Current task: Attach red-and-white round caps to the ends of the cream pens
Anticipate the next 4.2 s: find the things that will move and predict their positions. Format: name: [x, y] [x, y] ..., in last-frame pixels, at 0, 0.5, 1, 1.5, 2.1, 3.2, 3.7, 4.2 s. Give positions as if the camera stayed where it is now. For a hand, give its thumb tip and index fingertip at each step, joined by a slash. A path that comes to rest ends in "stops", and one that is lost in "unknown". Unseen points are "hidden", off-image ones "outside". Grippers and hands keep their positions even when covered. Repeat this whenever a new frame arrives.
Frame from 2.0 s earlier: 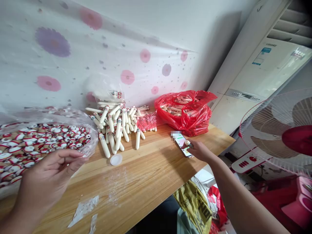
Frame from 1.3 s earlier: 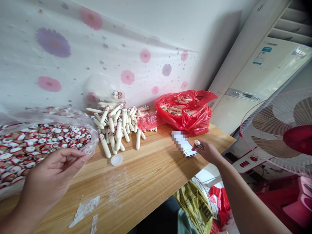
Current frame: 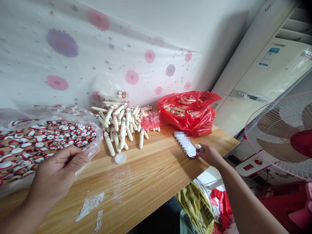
cream multicolor pen: [199, 148] [176, 136] [71, 159] [71, 165] [70, 165] [65, 173] [63, 174] [65, 169]
right hand: [199, 154]/[198, 154] [169, 140]/[168, 138] [36, 185]/[55, 176] [34, 194]/[45, 185] [46, 196]/[48, 190] [5, 217]/[43, 190] outside/[39, 200] outside/[40, 200]

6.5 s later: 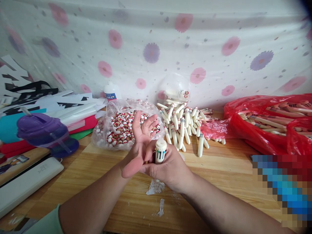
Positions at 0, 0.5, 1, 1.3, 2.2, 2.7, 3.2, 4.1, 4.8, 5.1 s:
cream multicolor pen: [161, 151] [161, 150] [162, 151] [162, 153] [164, 157] [164, 162] [163, 161] [160, 158] [158, 172] [157, 181]
left hand: [141, 149]/[133, 114] [143, 153]/[135, 114] [133, 165]/[142, 111] [135, 153]/[135, 112] [112, 155]/[138, 114] [117, 160]/[143, 115] [120, 169]/[143, 111] [124, 164]/[145, 114] [118, 141]/[157, 121] [120, 135]/[160, 122]
right hand: [133, 179]/[150, 165] [136, 176]/[147, 165] [137, 176]/[150, 168] [135, 175]/[150, 168] [138, 166]/[141, 160] [140, 165]/[144, 169] [138, 168]/[144, 171] [137, 168]/[145, 171] [145, 163]/[135, 157] [149, 164]/[141, 165]

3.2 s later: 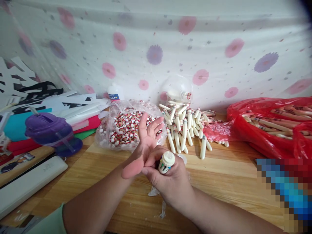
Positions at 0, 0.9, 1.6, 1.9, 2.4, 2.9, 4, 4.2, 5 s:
cream multicolor pen: [167, 162] [164, 159] [161, 173] [160, 182] [180, 139] [176, 148] [172, 152] [178, 144] [186, 145]
left hand: [125, 169]/[146, 112] [129, 164]/[148, 114] [122, 141]/[160, 121] [124, 135]/[164, 123] [157, 135]/[159, 122] [171, 149]/[172, 142] [175, 154]/[177, 147] [164, 136]/[163, 136] [146, 133]/[146, 127]
right hand: [142, 168]/[148, 172] [141, 168]/[149, 171] [148, 164]/[139, 157] [153, 165]/[145, 165] [169, 142]/[171, 143] [166, 153]/[167, 154] [164, 162]/[161, 152] [181, 155]/[175, 139] [180, 148]/[189, 152]

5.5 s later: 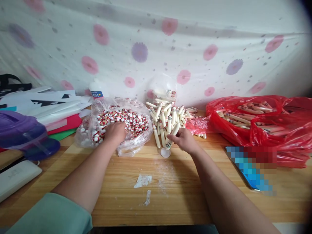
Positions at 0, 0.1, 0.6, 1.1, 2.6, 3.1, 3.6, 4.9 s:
cream multicolor pen: [173, 135] [172, 135] [182, 129] [181, 131] hidden hidden hidden hidden
cream multicolor pen: hidden hidden hidden hidden hidden hidden [231, 115] [176, 137]
left hand: [127, 130]/[126, 130] [127, 130]/[126, 130] [157, 141]/[155, 136] [159, 146]/[158, 144] [125, 121]/[124, 123] [130, 123]/[123, 129] [128, 119]/[120, 129] [155, 143]/[154, 139]
right hand: [167, 135]/[173, 140] [167, 136]/[171, 140] [182, 121]/[180, 130] [178, 125]/[177, 132] [183, 114]/[184, 104] [226, 118]/[229, 116] [232, 105]/[241, 94] [165, 144]/[171, 144]

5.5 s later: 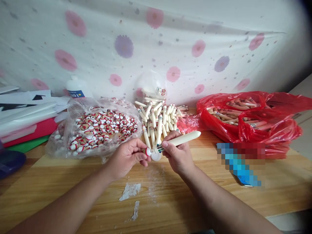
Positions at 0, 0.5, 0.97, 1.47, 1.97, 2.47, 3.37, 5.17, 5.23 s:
cream multicolor pen: [178, 141] [171, 146] hidden hidden hidden hidden hidden hidden hidden
cream multicolor pen: hidden hidden hidden hidden [214, 114] [184, 126] [172, 135] hidden hidden
red-and-white round cap: hidden hidden hidden hidden hidden [137, 137] [146, 149] hidden hidden
left hand: [150, 154]/[146, 153] [149, 153]/[145, 152] [115, 128]/[115, 132] [115, 132]/[120, 130] [116, 131]/[115, 134] [138, 142]/[137, 140] [145, 153]/[145, 152] unknown
right hand: [162, 142]/[166, 144] [154, 147]/[159, 147] [162, 113]/[162, 104] [217, 111]/[220, 109] [209, 107]/[215, 98] [169, 133]/[167, 133] [160, 142]/[162, 144] [160, 114]/[159, 110] [163, 113]/[163, 107]

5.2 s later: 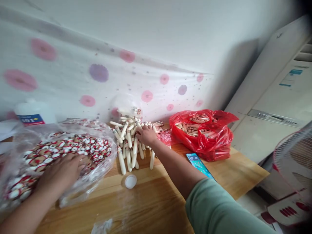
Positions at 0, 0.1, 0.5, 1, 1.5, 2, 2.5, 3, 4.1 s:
cream multicolor pen: hidden hidden [150, 139] [150, 139] [176, 201] hidden hidden hidden hidden
red-and-white round cap: hidden hidden hidden [151, 200] [167, 207] hidden hidden hidden hidden
cream multicolor pen: hidden hidden hidden hidden [175, 198] [132, 151] [149, 130] [141, 137] [139, 164]
red-and-white round cap: hidden hidden hidden hidden hidden [93, 157] [99, 159] [105, 160] [117, 172]

